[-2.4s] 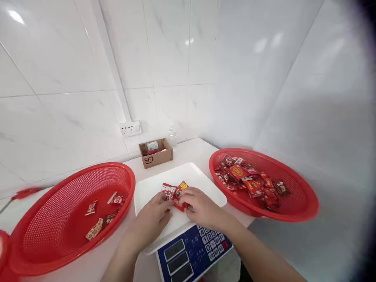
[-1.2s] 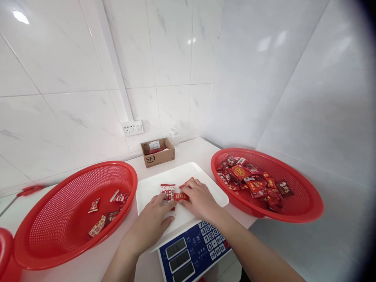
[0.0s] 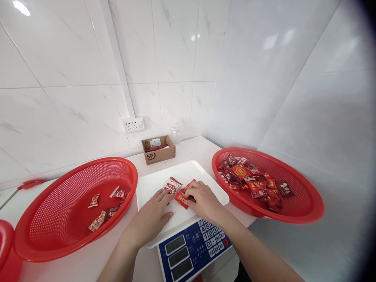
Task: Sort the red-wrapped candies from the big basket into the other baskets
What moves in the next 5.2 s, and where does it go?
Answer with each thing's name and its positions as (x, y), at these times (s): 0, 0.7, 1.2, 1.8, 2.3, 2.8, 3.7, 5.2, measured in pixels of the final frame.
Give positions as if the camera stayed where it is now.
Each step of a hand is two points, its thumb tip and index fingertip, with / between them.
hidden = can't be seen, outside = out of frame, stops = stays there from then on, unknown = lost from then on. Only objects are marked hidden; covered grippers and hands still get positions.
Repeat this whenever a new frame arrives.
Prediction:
left hand: (171, 212)/(176, 199) (173, 213)/(181, 198) (174, 215)/(182, 198) (176, 214)/(179, 198) (169, 200)/(170, 188) (170, 201)/(171, 189) (168, 202)/(171, 191) (177, 204)/(177, 209)
right hand: (185, 199)/(185, 202) (190, 200)/(183, 197) (187, 200)/(179, 197) (183, 214)/(177, 205) (232, 182)/(225, 176) unknown

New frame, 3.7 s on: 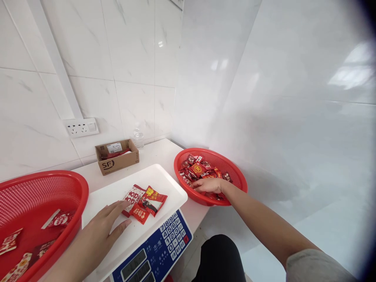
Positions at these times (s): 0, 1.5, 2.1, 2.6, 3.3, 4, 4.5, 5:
red and yellow snack packet: (153, 200) (153, 200) (148, 206) stops
small red candy with gold lettering: hidden (136, 213) (130, 229) (131, 225) (130, 220) stops
left hand: (125, 217)/(130, 204) (133, 218)/(134, 224) (122, 225)/(116, 240) (130, 230)/(128, 234) (125, 223)/(131, 221) (129, 221)/(136, 213) (127, 219)/(137, 217) (127, 218)/(134, 217)
right hand: (195, 194)/(189, 194) (137, 214)/(131, 213) (152, 201)/(140, 199) (148, 195)/(136, 196) (138, 195)/(130, 189) (139, 212)/(131, 191) (141, 216)/(132, 194) (142, 216)/(133, 194)

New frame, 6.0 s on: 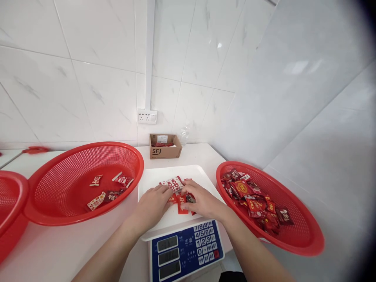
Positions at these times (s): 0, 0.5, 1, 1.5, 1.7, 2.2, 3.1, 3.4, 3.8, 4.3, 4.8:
small red candy with gold lettering: hidden hidden hidden hidden hidden hidden hidden hidden hidden (249, 203) (210, 256)
left hand: (172, 198)/(173, 201) (165, 200)/(171, 202) (170, 201)/(173, 202) (172, 207)/(175, 209) (177, 212)/(181, 204) (177, 214)/(182, 197) (175, 203)/(180, 193) (175, 210)/(179, 205) (165, 205)/(169, 211) (162, 198)/(169, 201) (210, 249)/(213, 255)
right hand: (182, 208)/(181, 199) (181, 207)/(178, 198) (182, 210)/(179, 198) (181, 209)/(178, 195) (189, 194)/(184, 186) (191, 191)/(184, 182) (232, 197)/(226, 191) unknown

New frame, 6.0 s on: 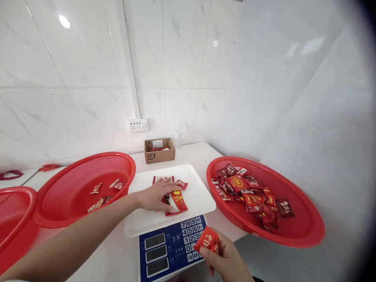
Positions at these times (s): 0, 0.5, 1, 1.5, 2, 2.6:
white and red candy packet: (163, 180) (163, 180) (163, 180) (163, 182) (163, 182) (173, 183)
small red candy with gold lettering: (207, 241) (179, 194) (175, 200) (213, 195) (227, 195) (231, 197)
left hand: (177, 212)/(182, 188) (149, 197)/(150, 177) unknown
right hand: (198, 247)/(193, 239) (177, 197)/(176, 195) (175, 201)/(168, 197) (205, 192)/(201, 189) (218, 190)/(216, 187) (220, 191)/(218, 188)

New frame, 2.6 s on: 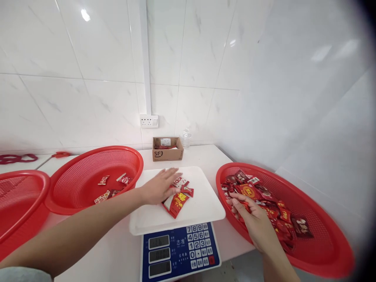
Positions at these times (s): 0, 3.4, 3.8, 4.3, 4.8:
smaller red basket: (15, 208) hidden hidden (115, 160) (117, 159)

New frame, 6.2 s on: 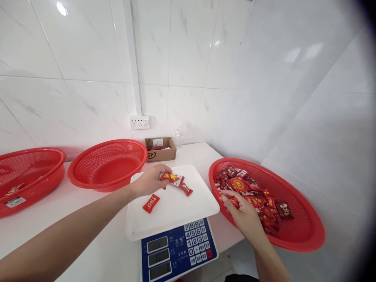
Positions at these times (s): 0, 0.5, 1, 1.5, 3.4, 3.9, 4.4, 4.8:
white and red candy packet: (176, 181) (176, 181) (178, 178) hidden (104, 180) stops
red and yellow snack packet: (169, 177) (124, 169) stops
small red candy with gold lettering: (232, 201) (232, 201) (232, 201) (232, 201) (218, 192) (175, 192) (166, 198) (166, 198)
left hand: (166, 179)/(170, 173) (150, 185)/(150, 166) (190, 201)/(190, 181) (192, 189)/(184, 188) unknown
right hand: (223, 196)/(221, 193) (223, 196)/(220, 192) (223, 196)/(219, 192) (222, 196)/(220, 193) (213, 190)/(209, 187) (178, 195)/(173, 184) (178, 191)/(173, 180) (243, 189)/(243, 188)

